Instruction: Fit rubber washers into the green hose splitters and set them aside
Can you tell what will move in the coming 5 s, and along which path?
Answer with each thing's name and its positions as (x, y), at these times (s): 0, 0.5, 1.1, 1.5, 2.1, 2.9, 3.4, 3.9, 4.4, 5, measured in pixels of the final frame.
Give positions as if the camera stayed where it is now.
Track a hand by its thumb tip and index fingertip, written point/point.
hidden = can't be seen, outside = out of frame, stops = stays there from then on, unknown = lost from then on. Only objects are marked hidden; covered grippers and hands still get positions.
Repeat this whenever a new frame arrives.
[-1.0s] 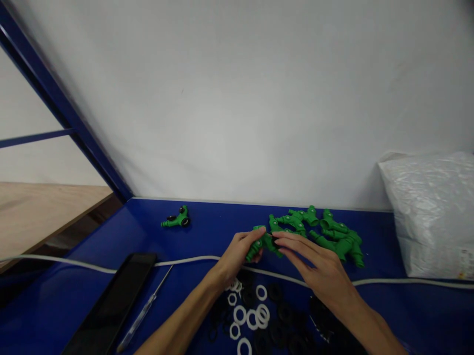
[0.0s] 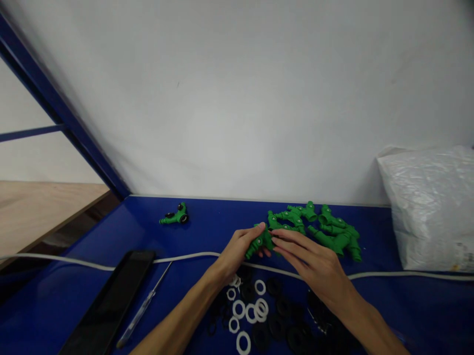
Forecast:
left hand: (265, 223)/(274, 245) (265, 225)/(275, 240) (281, 246)/(275, 233) (283, 239)/(275, 232) (282, 241)/(271, 229) (270, 226)/(277, 231) (262, 223)/(272, 228) (267, 227)/(270, 234) (271, 233)/(273, 236) (270, 232)/(273, 235)
right hand: (283, 250)/(268, 243) (288, 253)/(271, 243) (279, 253)/(270, 243) (281, 247)/(275, 241) (279, 245)/(272, 239) (322, 316)/(311, 315) (317, 302)/(308, 306) (278, 254)/(276, 256) (269, 247)/(273, 251) (274, 248)/(277, 246)

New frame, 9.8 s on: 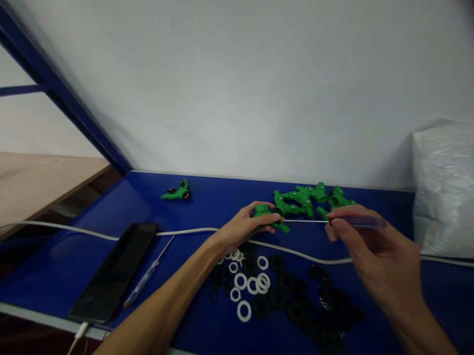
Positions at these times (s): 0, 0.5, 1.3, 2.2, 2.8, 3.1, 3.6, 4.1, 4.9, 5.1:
green Y-shaped hose splitter: (268, 215) (269, 221) (267, 219) (266, 223) stops
screwdriver with clear purple and red handle: (337, 222) (329, 228) (321, 231) (322, 232) (295, 226) (293, 222) (289, 217) (290, 216) (294, 219) (292, 221)
small black valve knob: (278, 215) (277, 221) (276, 222) (274, 225) (272, 225) stops
left hand: (281, 216)/(276, 208) (279, 215)/(278, 210) (280, 216)/(278, 209) (275, 210)/(275, 215) (267, 204)/(275, 214) (267, 203)/(274, 215) (264, 204)/(275, 214) stops
right hand: (331, 222)/(330, 220) (319, 228)/(326, 223) (313, 231)/(318, 224) (307, 238)/(309, 230) (319, 225)/(292, 215) (328, 225)/(294, 221) (303, 213)/(289, 216) (322, 240)/(286, 219) (316, 225)/(281, 210) (316, 231)/(288, 222)

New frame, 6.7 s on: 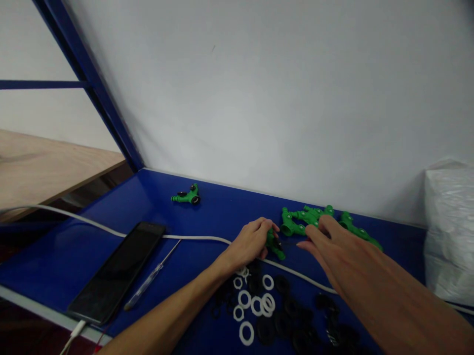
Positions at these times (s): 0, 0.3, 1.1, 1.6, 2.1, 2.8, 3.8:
right hand: (342, 284)/(303, 245) (340, 287)/(300, 242) (329, 272)/(291, 229) (323, 275)/(295, 231) (322, 277)/(290, 235) (325, 280)/(291, 235) (307, 247)/(295, 235)

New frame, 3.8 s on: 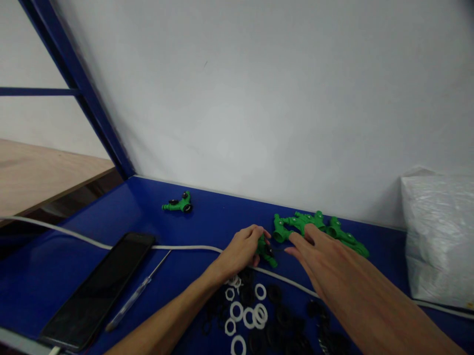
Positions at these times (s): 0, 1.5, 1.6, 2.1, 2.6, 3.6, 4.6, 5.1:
screwdriver with clear purple and red handle: (289, 251) (294, 251) (294, 251) (293, 252) (291, 250) (352, 320) hidden hidden
left hand: (264, 226)/(271, 239) (264, 226)/(270, 238) (264, 226)/(270, 238) (264, 226)/(271, 239) (263, 225)/(270, 237) (263, 227)/(270, 239) (256, 229)/(271, 236) (254, 227)/(272, 235)
right hand: (298, 254)/(286, 242) (303, 258)/(285, 238) (305, 260)/(283, 237) (303, 262)/(285, 243) (298, 250)/(293, 247) (352, 330)/(356, 325) (312, 311)/(300, 302) (318, 315)/(311, 298)

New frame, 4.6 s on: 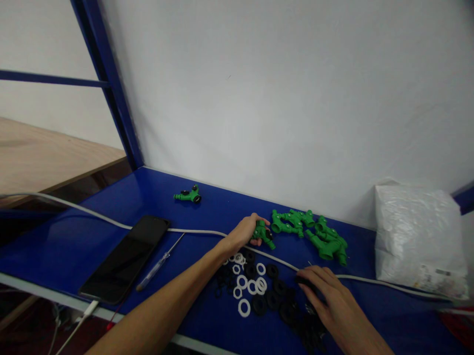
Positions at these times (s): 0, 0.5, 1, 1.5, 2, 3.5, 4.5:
small black valve knob: (301, 280) (304, 272) (298, 271) (296, 271) (295, 268) (265, 227) hidden
left hand: (259, 219)/(271, 226) (257, 218)/(271, 225) (257, 216)/(271, 225) (263, 219)/(274, 224) (268, 214)/(273, 221) (268, 217)/(268, 229) (269, 218)/(270, 230)
right hand: (302, 283)/(292, 277) (308, 275)/(303, 267) (306, 275)/(297, 260) (304, 275)/(292, 262) (300, 272)/(290, 263) (267, 234)/(263, 233) (265, 236)/(259, 235)

